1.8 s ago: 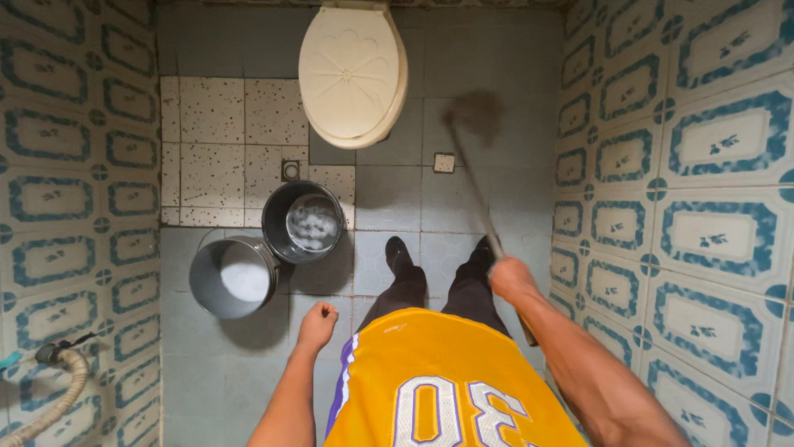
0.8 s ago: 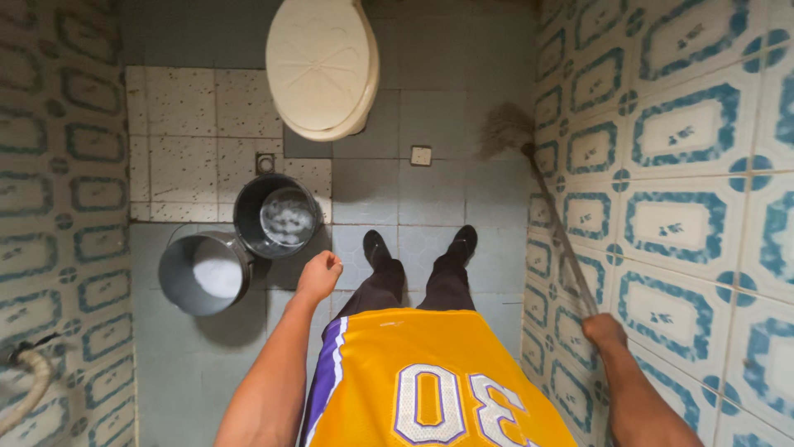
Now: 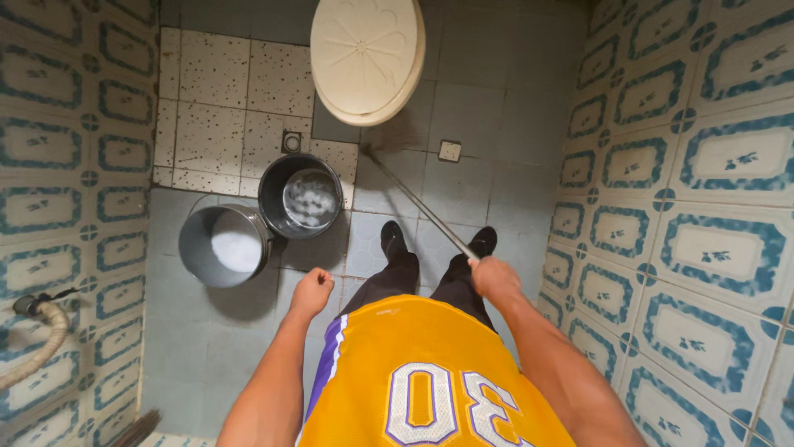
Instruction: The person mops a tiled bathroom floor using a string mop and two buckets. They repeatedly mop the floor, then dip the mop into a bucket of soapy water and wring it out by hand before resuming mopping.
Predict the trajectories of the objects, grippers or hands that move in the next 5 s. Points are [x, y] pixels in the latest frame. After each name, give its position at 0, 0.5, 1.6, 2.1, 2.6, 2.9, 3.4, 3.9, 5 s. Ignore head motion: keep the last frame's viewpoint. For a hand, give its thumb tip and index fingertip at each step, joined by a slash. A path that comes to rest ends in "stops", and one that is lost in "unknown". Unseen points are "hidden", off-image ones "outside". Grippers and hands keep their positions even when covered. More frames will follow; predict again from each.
string mop with metal handle: [419, 205] [514, 229] [442, 200] [568, 264] [445, 212] [485, 213] [570, 295] [453, 232] [496, 191]
left hand: [331, 279]/[327, 279] [347, 239]/[344, 238] [337, 265]/[332, 267] [383, 250]/[378, 250] [367, 266]/[363, 266] [358, 269]/[354, 270] [394, 260]/[393, 258] [371, 282]/[371, 282] [357, 282]/[364, 284]
right hand: [472, 258]/[484, 270] [560, 316]/[564, 323] [500, 262]/[510, 276] [573, 361]/[577, 370] [491, 254]/[502, 262] [546, 285]/[552, 292] [571, 379]/[585, 388] [507, 302]/[520, 310] [520, 258]/[525, 272]

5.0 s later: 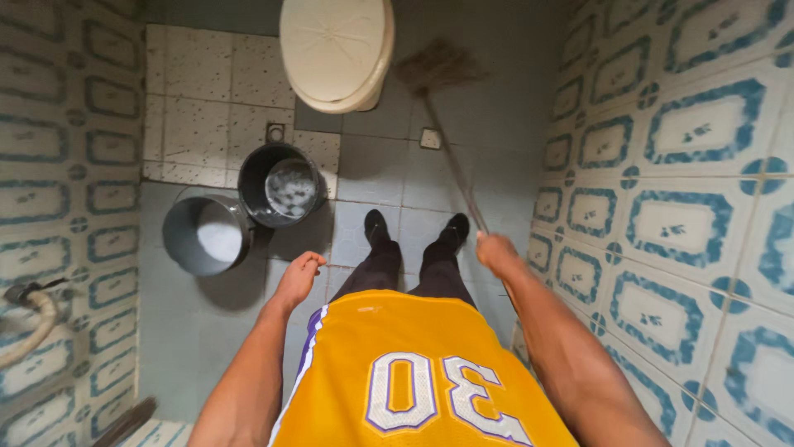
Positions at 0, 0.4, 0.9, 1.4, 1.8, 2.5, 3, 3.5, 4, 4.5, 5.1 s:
string mop with metal handle: [454, 168] [399, 194] [480, 181] [519, 234] [430, 196] [525, 226] [438, 181] [481, 176] [496, 211] [438, 193] [509, 247]
left hand: [315, 261]/[323, 263] [325, 255]/[333, 257] [330, 256]/[335, 258] [347, 209]/[341, 197] [301, 201]/[317, 195] [245, 188]/[269, 187] [251, 194]/[275, 193] [258, 175]/[281, 176] [289, 206]/[308, 207] [312, 216]/[328, 217] [327, 181]/[346, 184]
right hand: [479, 232]/[486, 247] [442, 258]/[450, 267] [540, 245]/[552, 257] [515, 342]/[519, 348] [470, 281]/[480, 289] [525, 296]/[518, 325] [445, 244]/[449, 256] [506, 257]/[518, 271] [493, 304]/[495, 304] [494, 258]/[502, 270] [501, 349]/[504, 348]

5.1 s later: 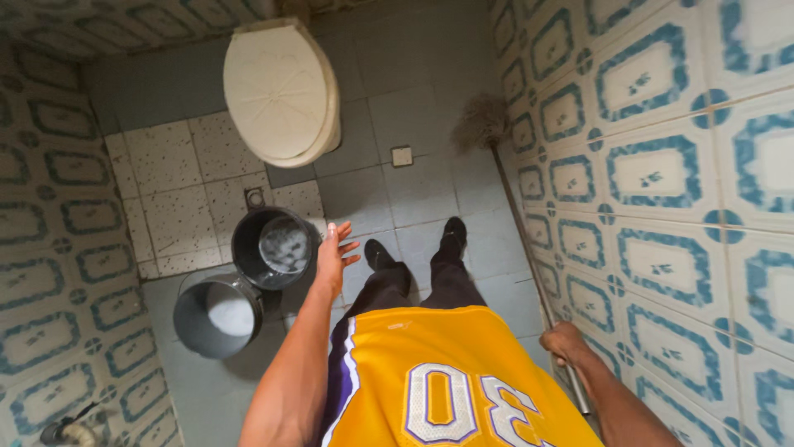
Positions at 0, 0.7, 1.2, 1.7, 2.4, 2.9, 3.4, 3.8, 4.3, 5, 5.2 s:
string mop with metal handle: [521, 236] [372, 217] [485, 227] [507, 231] [424, 185] [391, 199] [470, 272] [472, 332] [447, 351] [304, 389] [263, 400]
left hand: [329, 228]/[347, 224] [288, 266]/[306, 260] [310, 230]/[329, 227] [298, 245]/[318, 242] [271, 281]/[288, 276] [304, 268]/[308, 260] [438, 269]/[449, 243] [448, 305]/[447, 304] [431, 337]/[426, 330] [284, 375]/[287, 375] [234, 384]/[237, 379]
right hand: [545, 338]/[547, 336] [433, 262]/[450, 272] [545, 303]/[560, 316] [506, 287]/[515, 315] [476, 265]/[480, 264] [452, 239]/[455, 234] [508, 321]/[525, 317] [517, 394]/[526, 395] [470, 390]/[481, 386] [358, 424]/[366, 413] [297, 433]/[307, 419]

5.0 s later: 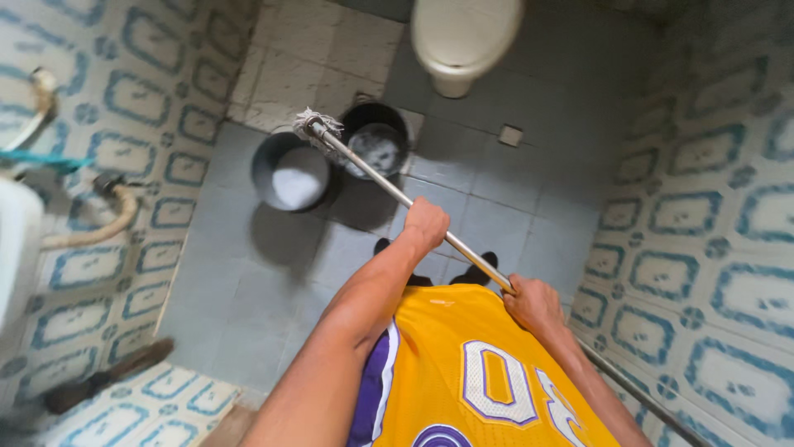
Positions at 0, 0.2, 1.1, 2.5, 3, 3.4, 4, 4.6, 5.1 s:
string mop with metal handle: [457, 245] [423, 232] [371, 166] [313, 156] [307, 158] [307, 146] [300, 155] [298, 156] [306, 149]
left hand: [437, 228]/[435, 232] [394, 211]/[393, 211] [289, 205]/[290, 203] [283, 158]/[286, 158] [291, 175]/[292, 168] [291, 176]/[291, 170] [290, 172]/[290, 167] [274, 137]/[286, 137] [292, 136]/[293, 138]
right hand: [505, 291]/[511, 288] [457, 265]/[465, 262] [395, 174]/[404, 170] [313, 157]/[329, 165] [308, 160]/[313, 161] [305, 148]/[320, 155] [298, 155]/[304, 157] [305, 150]/[314, 164] [295, 131]/[290, 140]

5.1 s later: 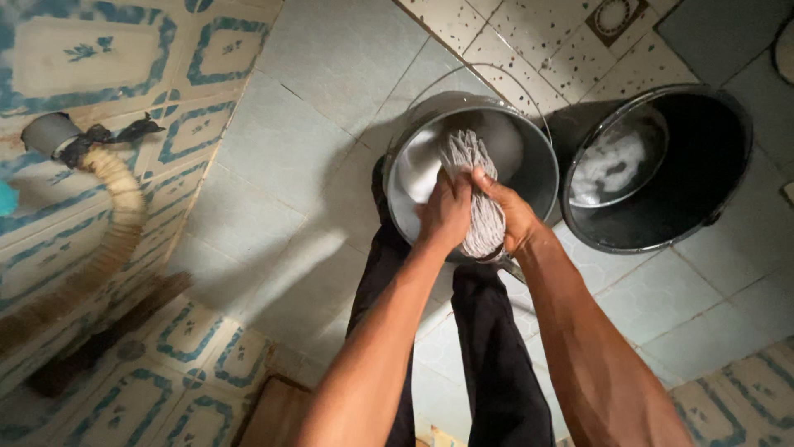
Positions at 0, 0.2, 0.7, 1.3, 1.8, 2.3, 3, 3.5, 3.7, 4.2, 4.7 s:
string mop with metal handle: [486, 236] [481, 242] [505, 285] [471, 270] [502, 294] [464, 283] [496, 311] [507, 313] [507, 313] [494, 310] outside
left hand: [470, 180]/[463, 170] [459, 159]/[450, 162] [431, 174]/[469, 159] [484, 154]/[474, 152] [418, 193]/[444, 163] [472, 162]/[471, 169] [495, 188]/[484, 185] [490, 195]/[480, 190] [486, 198]/[476, 191] [420, 131]/[421, 132] [470, 342]/[474, 292]
right hand: [483, 174]/[456, 181] [468, 213]/[455, 210] [492, 275]/[464, 261] [459, 241]/[457, 231] [488, 273]/[466, 274] [447, 259]/[445, 233] [428, 232]/[438, 226] [429, 231]/[433, 227] [428, 234]/[440, 231] [492, 317]/[508, 317] outside

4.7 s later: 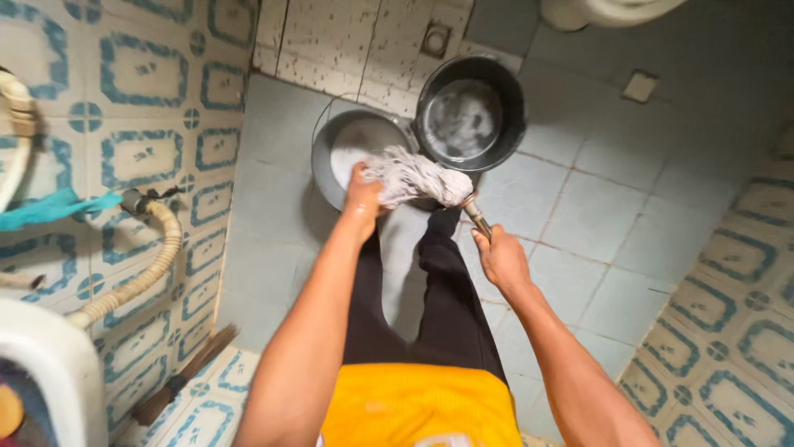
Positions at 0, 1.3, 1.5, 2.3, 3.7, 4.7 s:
string mop with metal handle: [475, 216] [661, 319] [699, 325] [790, 251] [793, 92] outside
left hand: [380, 185]/[371, 161] [620, 245]/[636, 231] [678, 230]/[683, 216] [704, 84]/[696, 73] [729, 98]/[716, 88] [709, 111]/[694, 100]
right hand: [474, 230]/[491, 240] [638, 322]/[651, 326] [671, 322]/[682, 330] [777, 261]/[788, 267] outside outside

